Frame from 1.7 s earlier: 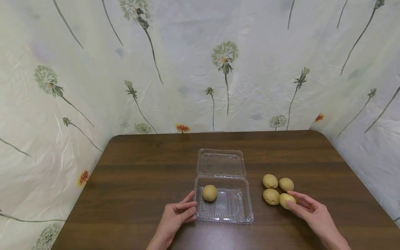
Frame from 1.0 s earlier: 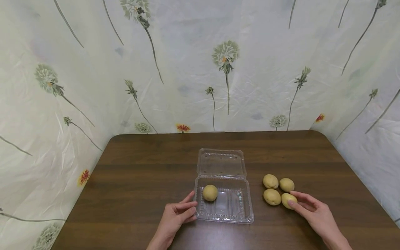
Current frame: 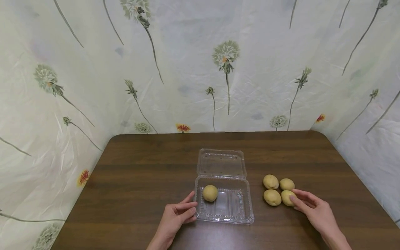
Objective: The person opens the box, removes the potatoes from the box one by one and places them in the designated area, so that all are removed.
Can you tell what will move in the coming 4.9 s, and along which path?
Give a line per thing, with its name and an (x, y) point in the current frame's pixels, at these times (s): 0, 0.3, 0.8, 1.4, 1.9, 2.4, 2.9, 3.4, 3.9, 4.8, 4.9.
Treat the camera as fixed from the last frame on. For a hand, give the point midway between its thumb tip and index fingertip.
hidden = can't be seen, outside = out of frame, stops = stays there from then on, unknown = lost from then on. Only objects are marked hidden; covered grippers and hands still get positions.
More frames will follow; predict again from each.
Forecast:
right hand: (296, 190) (296, 190) (296, 190) (297, 192) (301, 195) (296, 202) (281, 207) (271, 207) (265, 205) (251, 203) (248, 202)

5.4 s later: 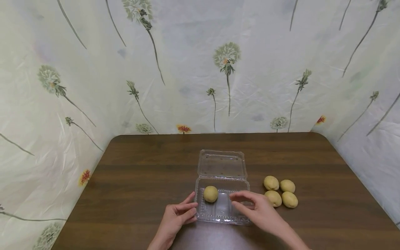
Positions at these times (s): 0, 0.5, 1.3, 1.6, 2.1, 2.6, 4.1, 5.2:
yellow potato: (211, 194) (211, 194) (211, 194) (211, 194) (208, 195) (207, 196) (213, 200) (227, 206)
right hand: (238, 198) (231, 195) (223, 187) (220, 187) (215, 189) (212, 191) (219, 194) (232, 201)

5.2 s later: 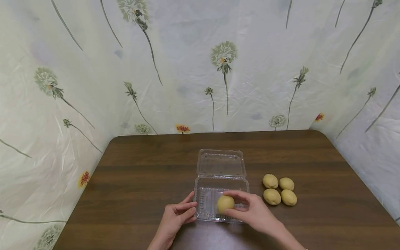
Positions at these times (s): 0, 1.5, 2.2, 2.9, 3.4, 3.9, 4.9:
yellow potato: (226, 205) (244, 208) (253, 209) (263, 212) (269, 214) (275, 214) (282, 213)
right hand: (231, 200) (250, 202) (260, 204) (269, 205) (275, 206) (281, 205) (288, 207)

